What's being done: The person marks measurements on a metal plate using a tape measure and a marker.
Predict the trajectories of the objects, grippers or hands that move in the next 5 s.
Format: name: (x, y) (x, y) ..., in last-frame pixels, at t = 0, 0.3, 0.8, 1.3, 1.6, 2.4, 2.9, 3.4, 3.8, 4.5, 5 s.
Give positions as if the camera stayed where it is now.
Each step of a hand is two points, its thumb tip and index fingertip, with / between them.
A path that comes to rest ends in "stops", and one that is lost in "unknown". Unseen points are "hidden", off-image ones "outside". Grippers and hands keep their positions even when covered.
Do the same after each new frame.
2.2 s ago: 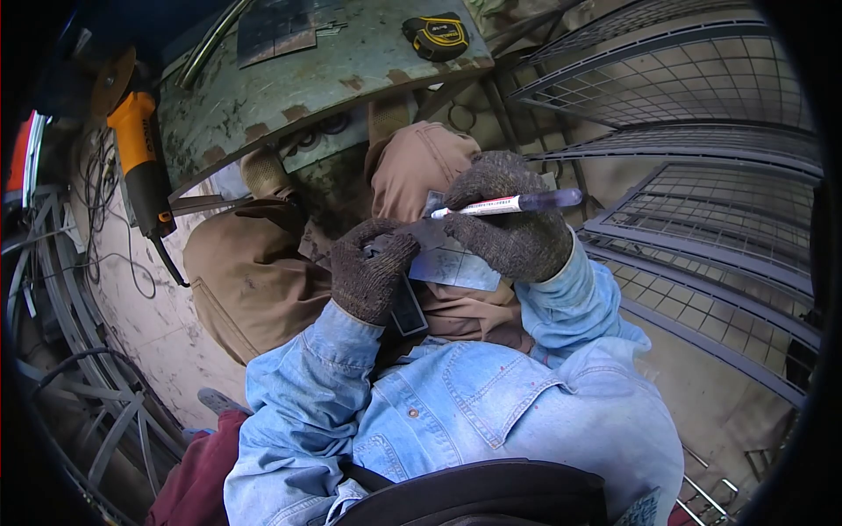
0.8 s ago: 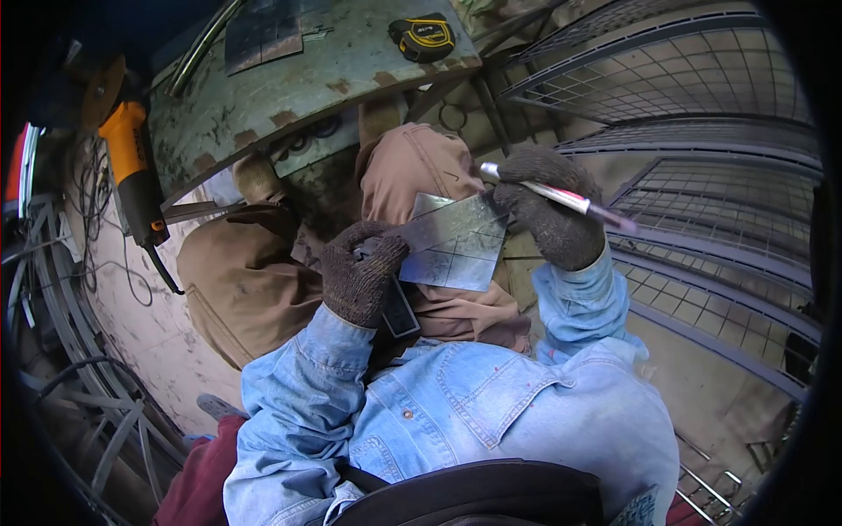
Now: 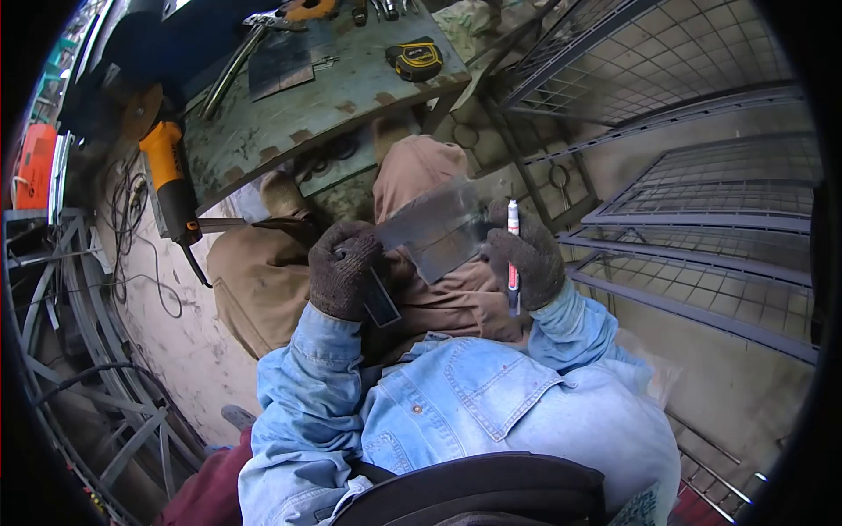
white marker pen with red label: (513, 256) (522, 241) (502, 242) (476, 223) (477, 220) (475, 219) (476, 216) (497, 217) stops
square metal plate with grid lines: (443, 235) (440, 221) (435, 220) (430, 217) (431, 217) (429, 217) (431, 217) stops
left hand: (373, 239)/(375, 235) (373, 234)/(373, 222) (385, 237)/(383, 228) (386, 226)/(384, 221) (388, 226)/(383, 221) (390, 231)/(383, 218) (392, 237)/(387, 227) (397, 229)/(391, 219) (393, 231)/(389, 220) stops
right hand: (487, 251)/(489, 228) (476, 242)/(498, 213) (464, 248)/(477, 208) (451, 223)/(451, 192) (455, 219)/(451, 188) (451, 216)/(450, 188) (449, 215)/(454, 184) (456, 219)/(481, 180) (454, 224)/(477, 183) (455, 224)/(476, 188) (453, 224)/(471, 189)

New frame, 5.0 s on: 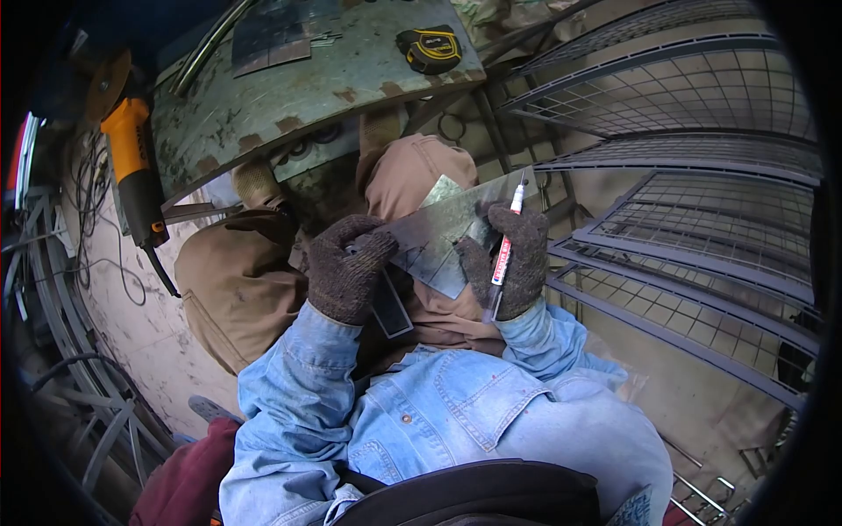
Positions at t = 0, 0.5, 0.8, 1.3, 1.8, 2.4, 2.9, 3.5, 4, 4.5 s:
white marker pen with red label: (505, 246) (506, 246) (506, 246) (537, 232) (572, 216) (497, 179) (493, 183) (548, 165) (546, 235) (543, 251)
steel try square with black handle: (417, 229) (418, 227) (418, 227) (418, 226) (420, 227) (412, 230) (413, 230) (418, 227) (424, 228) (335, 213)
left hand: (390, 243)/(383, 231) (387, 241)/(383, 231) (390, 241)/(384, 232) (391, 242)/(383, 231) (391, 243)/(384, 231) (390, 242)/(381, 230) (390, 241)/(383, 230) (389, 241)/(381, 229) (390, 245)/(385, 232) (291, 235)/(296, 224)

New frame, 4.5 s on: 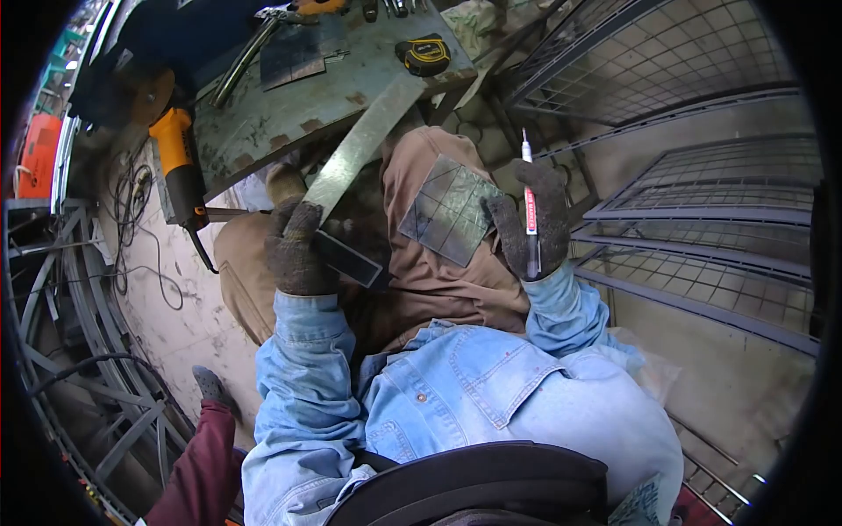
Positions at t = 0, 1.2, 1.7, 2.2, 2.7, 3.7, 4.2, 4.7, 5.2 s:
white marker pen with red label: (530, 206) (575, 153) (554, 128) (483, 79) (443, 190) (465, 180) (525, 205) (523, 196) (517, 196)
steel try square with black handle: (341, 172) (398, 322) (398, 322) (398, 322) (398, 322) (398, 322) (398, 322) (398, 322) (400, 349)
square metal plate with grid lines: (451, 210) (499, 122) (485, 112) (429, 56) stops
square metal plate with grid lines: (292, 59) (292, 59) (292, 59) (292, 59) (303, 56) (310, 64) (439, 120) (460, 220) (460, 221)
black and yellow tape measure: (424, 55) (437, 50) (263, 104) (220, 143) stops
left hand: (311, 205)/(316, 198) (445, 74)/(427, 32) (287, 93)/(256, 85) (293, 187)/(282, 157) (294, 85)/(287, 48) (328, 111)/(281, 35) (452, 175)/(368, 100) (366, 323)/(356, 262) (347, 361)/(319, 331)
right hand: (497, 200)/(518, 171) (543, 131)/(553, 117) (524, 117)/(530, 101) (462, 71)/(476, 50) (432, 194)/(428, 158) (436, 187)/(446, 150) (477, 187)/(508, 151) (498, 186)/(502, 167) (496, 196)/(499, 170)

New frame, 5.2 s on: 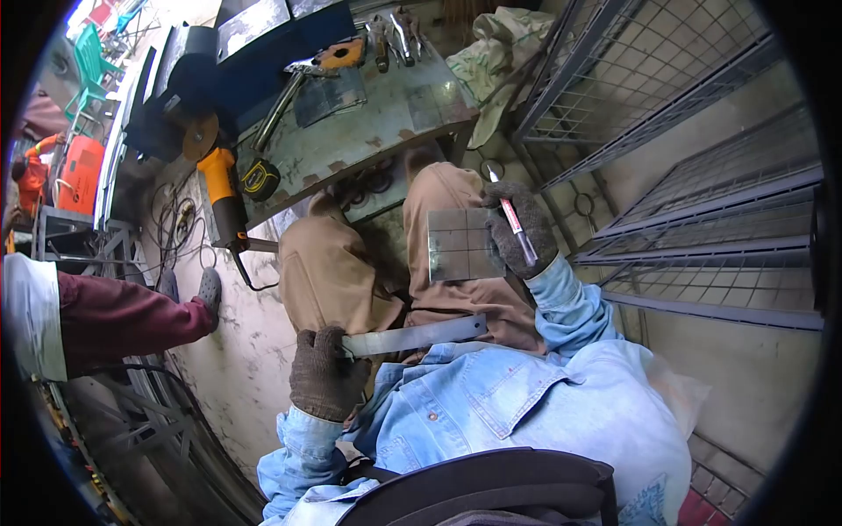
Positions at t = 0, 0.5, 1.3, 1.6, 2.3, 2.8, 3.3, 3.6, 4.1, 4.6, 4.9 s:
white marker pen with red label: (512, 217) (537, 214) (497, 241) (487, 230) (483, 229) (487, 231) (489, 233) (486, 231) (473, 232) (499, 221) (492, 227)
steel try square with black handle: (395, 341) (404, 264) (440, 213) (427, 199) (422, 190) (418, 195) (418, 197) (415, 197) (411, 213) (408, 200) (422, 184)
square metal plate with grid lines: (467, 245) (472, 243) (467, 241) (461, 232) (460, 227) (458, 230) (459, 231) (456, 232) (451, 227) (458, 211) (461, 222)
left hand: (362, 368)/(338, 338) (361, 288)/(341, 270) (430, 242)/(419, 235) (425, 235)/(423, 230) (426, 230)/(423, 226) (425, 232)/(422, 231) (426, 234)/(422, 230) (425, 239)/(420, 230) (425, 224)/(422, 215) stops
right hand: (494, 219)/(492, 194) (513, 212)/(512, 190) (470, 246)/(475, 219) (464, 234)/(471, 209) (464, 232)/(467, 209) (463, 238)/(470, 212) (463, 247)/(466, 216) (464, 242)/(468, 212) (457, 239)/(453, 212) (469, 229)/(474, 198) (471, 227)/(473, 203)

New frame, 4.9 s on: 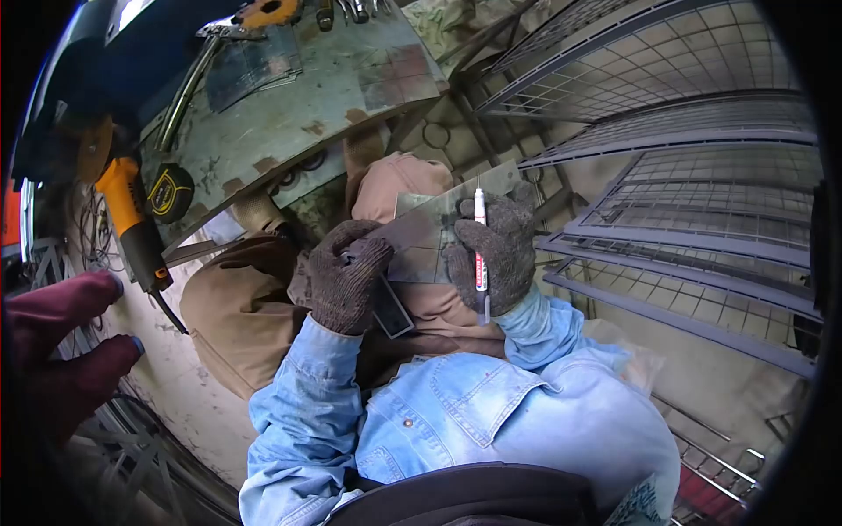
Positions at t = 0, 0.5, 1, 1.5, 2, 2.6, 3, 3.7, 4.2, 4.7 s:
white marker pen with red label: (480, 254) (475, 253) (474, 251) (473, 251) (473, 251) (517, 234) (508, 175) (489, 244) stops
right hand: (451, 251)/(457, 224) (447, 243)/(454, 229) (450, 241)/(455, 232) (448, 242)/(453, 232) (449, 243)/(454, 233) (480, 223)/(491, 200) (455, 196)/(448, 169) (465, 235)/(464, 222) (463, 237)/(456, 218) (461, 234)/(455, 218)

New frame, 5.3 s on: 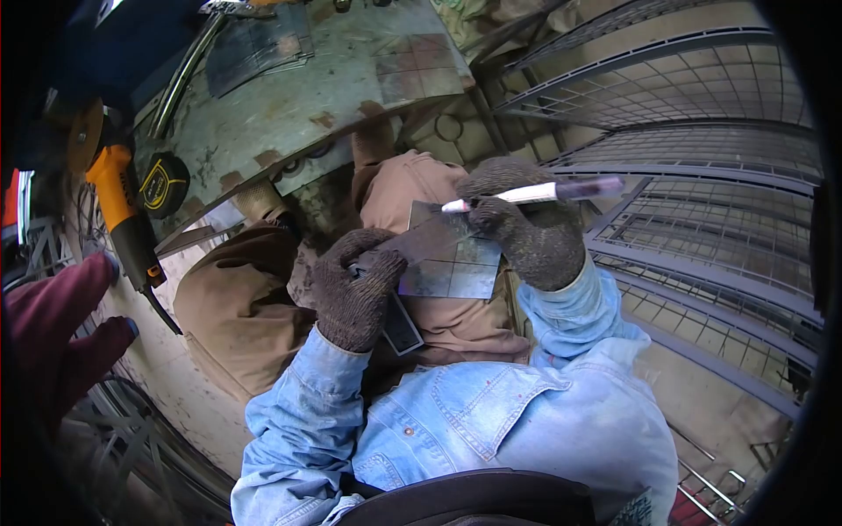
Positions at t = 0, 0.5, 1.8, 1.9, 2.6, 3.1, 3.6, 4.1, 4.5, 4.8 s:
white marker pen with red label: (529, 195) (491, 197) (533, 167) (535, 168) (521, 310) (519, 300) (531, 254) (503, 282) (494, 294) (518, 278)
steel try square with black handle: (420, 242) (414, 244) (421, 241) (421, 241) (415, 271) (415, 259) (415, 261) (406, 242) (417, 267) (415, 251)
left hand: (400, 255)/(388, 238) (402, 257)/(390, 239) (402, 254)/(390, 237) (401, 254)/(390, 238) (375, 285)/(373, 268) (386, 266)/(375, 215) (380, 278)/(378, 237) (375, 257)/(381, 232) (392, 278)/(392, 252) (387, 258)/(390, 236)
right hand: (472, 213)/(470, 177) (433, 227)/(430, 203) (478, 188)/(477, 178) (481, 189)/(480, 176) (484, 301)/(505, 283) (483, 297)/(507, 273) (503, 247)/(523, 220) (458, 291)/(486, 247) (453, 316)/(470, 266) (466, 282)/(486, 243)

